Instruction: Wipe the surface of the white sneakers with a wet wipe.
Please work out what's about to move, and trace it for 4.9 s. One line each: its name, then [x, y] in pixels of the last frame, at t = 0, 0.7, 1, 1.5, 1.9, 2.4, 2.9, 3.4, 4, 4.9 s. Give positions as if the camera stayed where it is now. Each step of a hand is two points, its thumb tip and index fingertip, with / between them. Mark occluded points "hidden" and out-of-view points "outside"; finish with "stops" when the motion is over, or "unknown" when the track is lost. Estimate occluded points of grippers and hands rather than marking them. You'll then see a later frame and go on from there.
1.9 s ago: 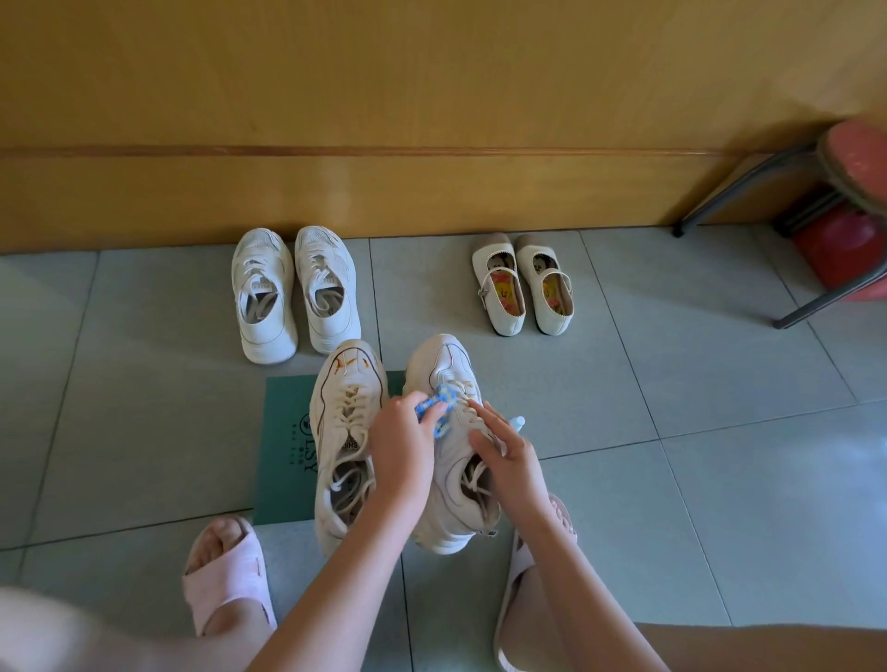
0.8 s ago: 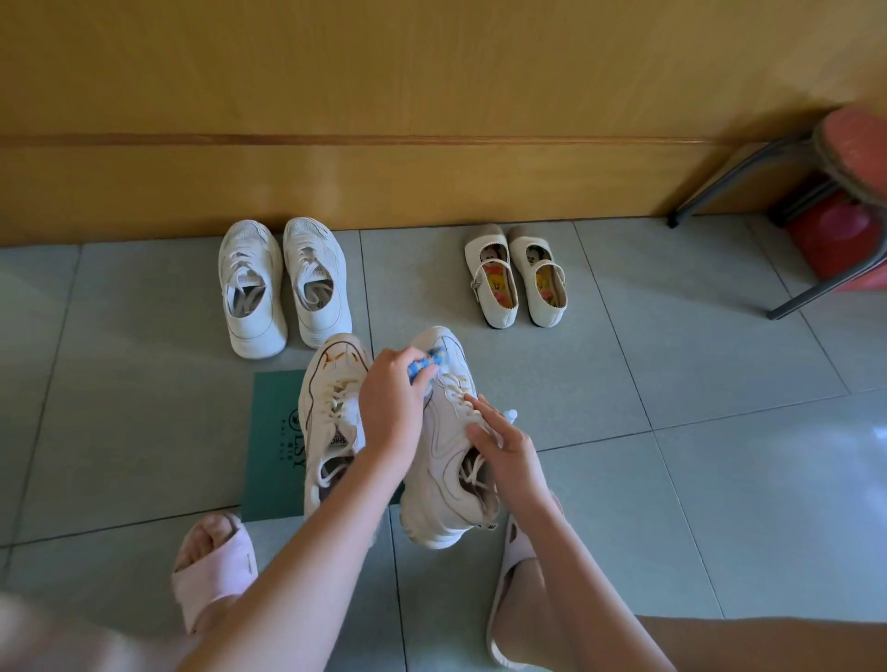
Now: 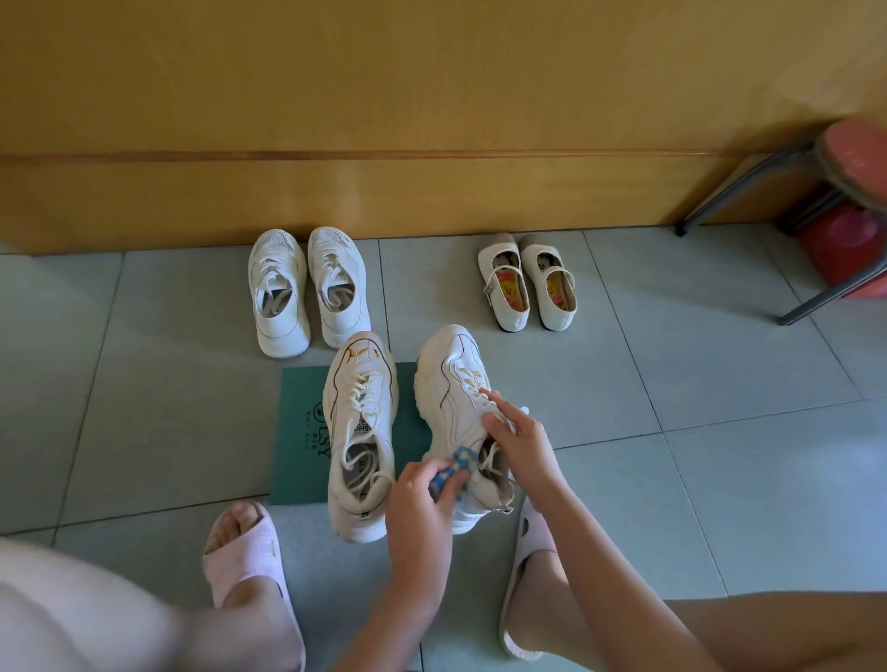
blue and white patterned wipe: [453, 468] [443, 499] [408, 455] [368, 399] [382, 375] [368, 327] [367, 341] [392, 328] [329, 363] [340, 359]
white chunky sneaker with dark piping: [459, 425] [446, 426] [442, 430] stops
left hand: [466, 472]/[456, 466] [447, 484]/[445, 487] [404, 435]/[399, 432] [355, 389]/[355, 383] [347, 380]/[344, 375] [371, 396]/[330, 393] [368, 401]/[334, 394] stops
right hand: [487, 413]/[481, 387] [466, 412]/[460, 388] [455, 413]/[450, 386] [371, 406]/[369, 372] [379, 376]/[384, 360] [363, 327]/[370, 328] [381, 352]/[366, 344] [392, 319]/[384, 310] [334, 352]/[325, 356] [348, 363]/[338, 371]

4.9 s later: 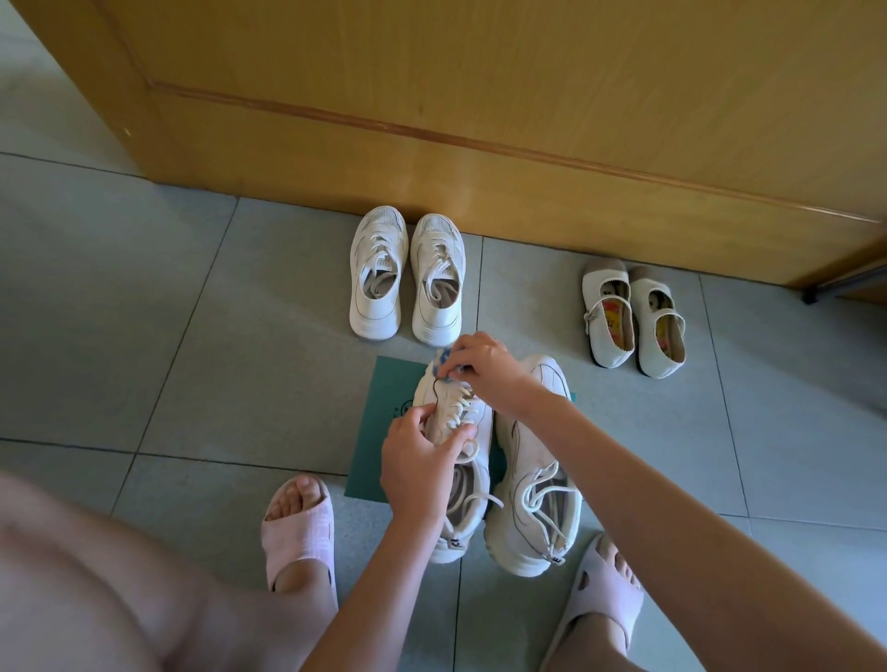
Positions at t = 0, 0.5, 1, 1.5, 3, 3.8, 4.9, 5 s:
blue and white patterned wipe: [445, 363] [451, 355] [443, 365] [472, 337] [469, 336] [504, 342] [482, 353] [492, 365]
right hand: [452, 370]/[440, 375] [464, 354]/[443, 352] [441, 362]/[427, 363] [475, 337]/[462, 333] [472, 331]/[464, 329] [499, 335]/[507, 331] [488, 350]/[495, 351] [496, 361]/[509, 374]

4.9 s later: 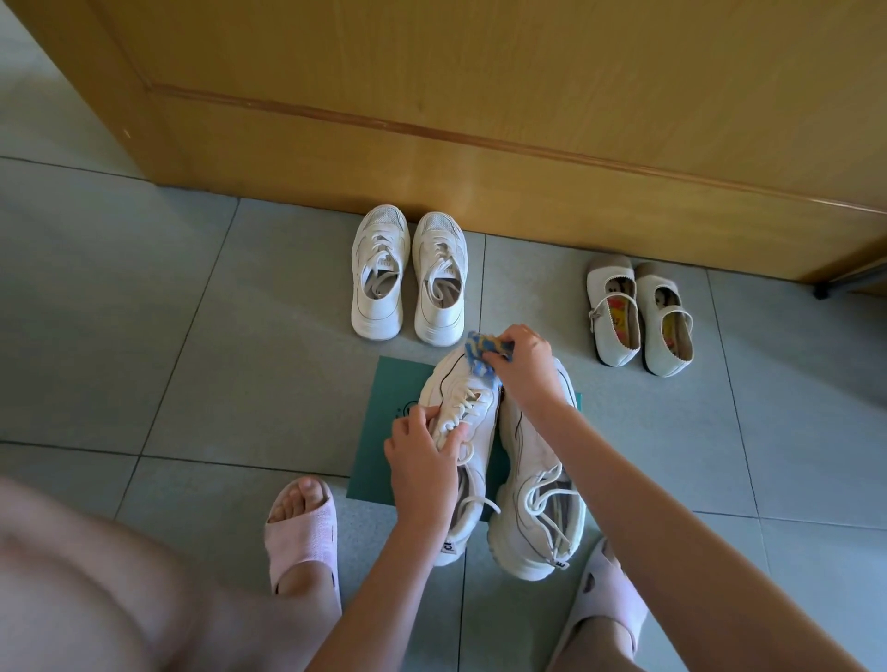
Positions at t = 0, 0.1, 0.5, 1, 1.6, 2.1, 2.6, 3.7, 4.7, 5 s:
blue and white patterned wipe: [484, 353] [494, 366] [432, 374] [459, 350] [473, 374] [475, 348] [454, 351] [462, 356] [434, 371] [476, 348]
right hand: [490, 350]/[498, 351] [499, 361]/[511, 374] [424, 377]/[417, 359] [450, 333]/[457, 325] [465, 378]/[461, 368] [469, 339]/[467, 333] [443, 342]/[445, 331] [456, 347]/[455, 339] [428, 365]/[420, 360] [475, 333]/[474, 330]

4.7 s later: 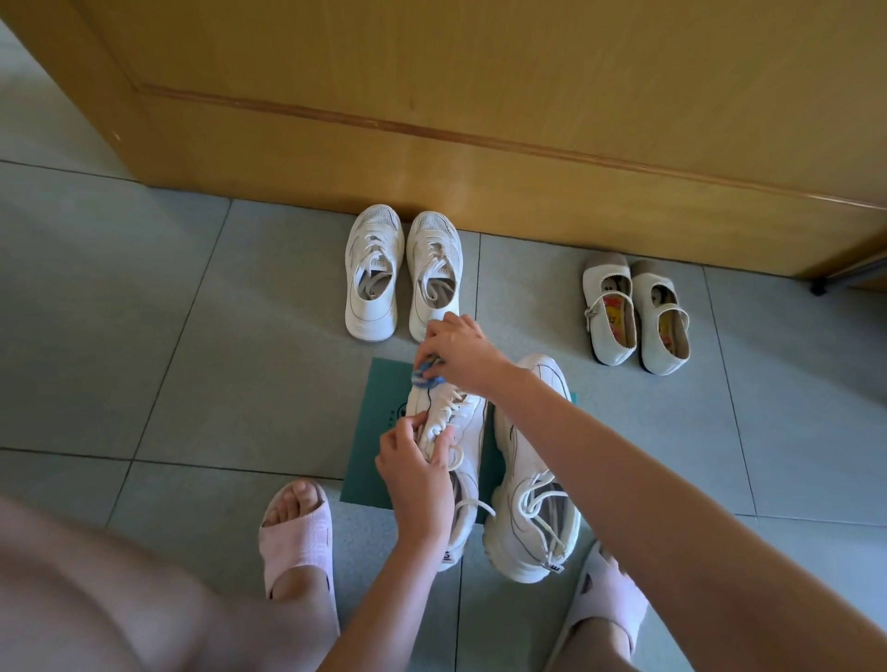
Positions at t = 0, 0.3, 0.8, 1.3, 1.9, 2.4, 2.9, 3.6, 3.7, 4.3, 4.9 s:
blue and white patterned wipe: [428, 373] [470, 349] [486, 405] [453, 350] [462, 414] [453, 468] [471, 417] [449, 568] [464, 569] [469, 397] [409, 351]
left hand: [448, 424]/[428, 416] [447, 425]/[427, 416] [447, 424]/[426, 413] [426, 418]/[418, 418] [428, 413]/[419, 420] [415, 414]/[414, 421] [413, 416]/[409, 416] [417, 413]/[412, 421] [429, 417]/[417, 417] [428, 372]/[427, 360] [417, 338]/[403, 328]
right hand: [422, 367]/[414, 361] [468, 334]/[468, 331] [487, 390]/[484, 380] [454, 346]/[455, 334] [460, 417]/[462, 408] [450, 478]/[451, 464] [473, 409]/[474, 382] [448, 558]/[441, 531] [456, 555]/[453, 534] [469, 383]/[478, 382] [418, 426]/[474, 385]

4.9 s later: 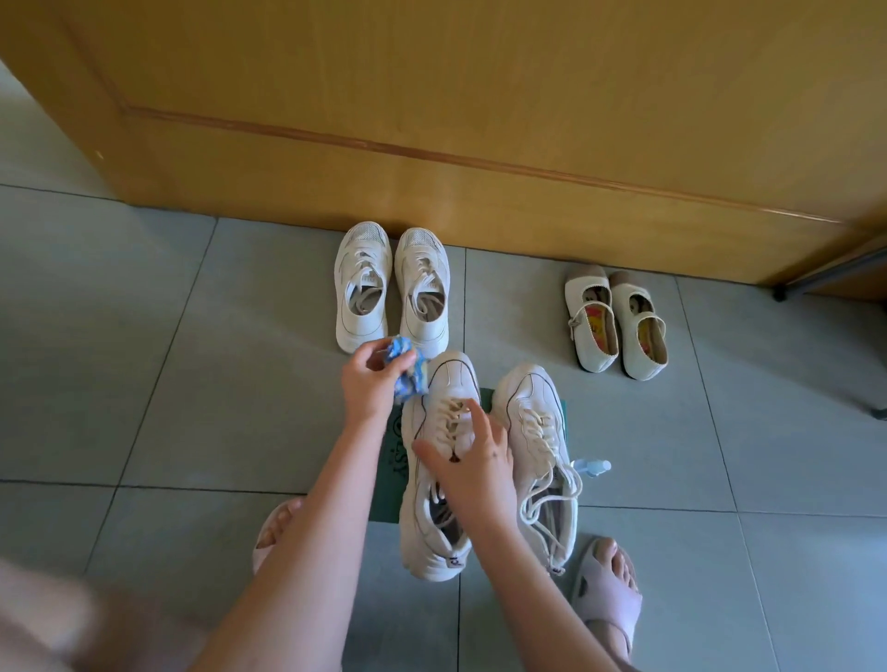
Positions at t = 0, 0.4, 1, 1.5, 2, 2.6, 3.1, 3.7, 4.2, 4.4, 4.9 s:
blue and white patterned wipe: [405, 364] [439, 346] [425, 384] [416, 434] [408, 379] [415, 413] [413, 442] [417, 479] [408, 541] [404, 551] [405, 378]
left hand: [412, 352]/[398, 342] [446, 342]/[428, 333] [433, 388]/[431, 380] [429, 435]/[425, 428] [417, 367]/[406, 370] [429, 409]/[426, 394] [424, 429]/[418, 422] [427, 463]/[423, 463] [415, 521]/[415, 519] [406, 533]/[402, 526] [406, 373]/[398, 363]
right hand: [418, 438]/[470, 395] [431, 438]/[470, 395] [435, 439]/[473, 394] [440, 438]/[473, 395] [440, 438]/[471, 396] [440, 437]/[471, 395] [445, 435]/[472, 396] [450, 431]/[471, 400] stops

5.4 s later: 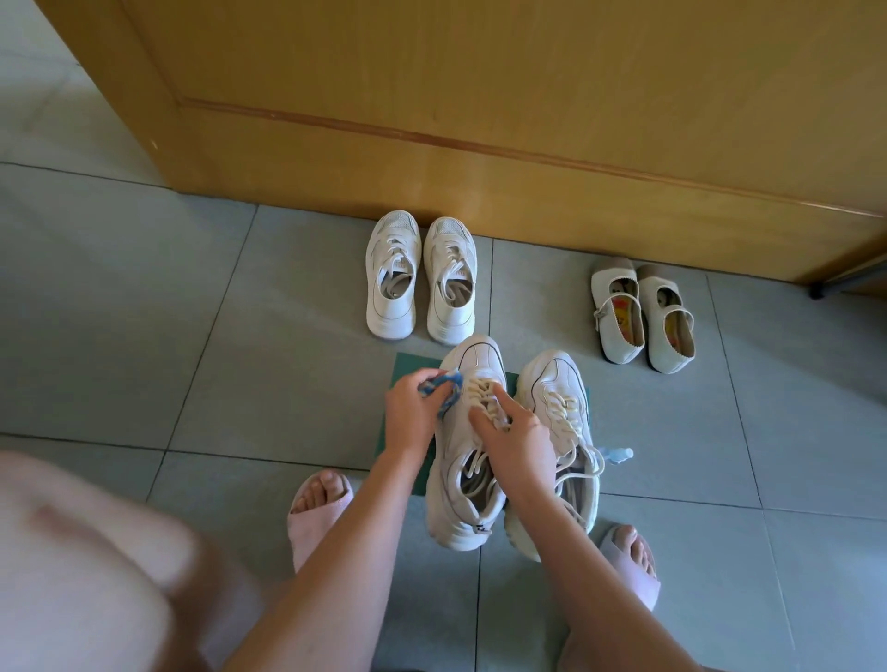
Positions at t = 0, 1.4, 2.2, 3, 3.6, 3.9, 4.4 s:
blue and white patterned wipe: [443, 388] [471, 364] [487, 350] [431, 373] [452, 345] [500, 350] [470, 340]
left hand: [450, 379]/[445, 374] [474, 365]/[481, 350] [486, 346]/[494, 337] [433, 369]/[435, 367] [456, 336]/[450, 324] [503, 347]/[503, 338] [471, 331]/[465, 322]

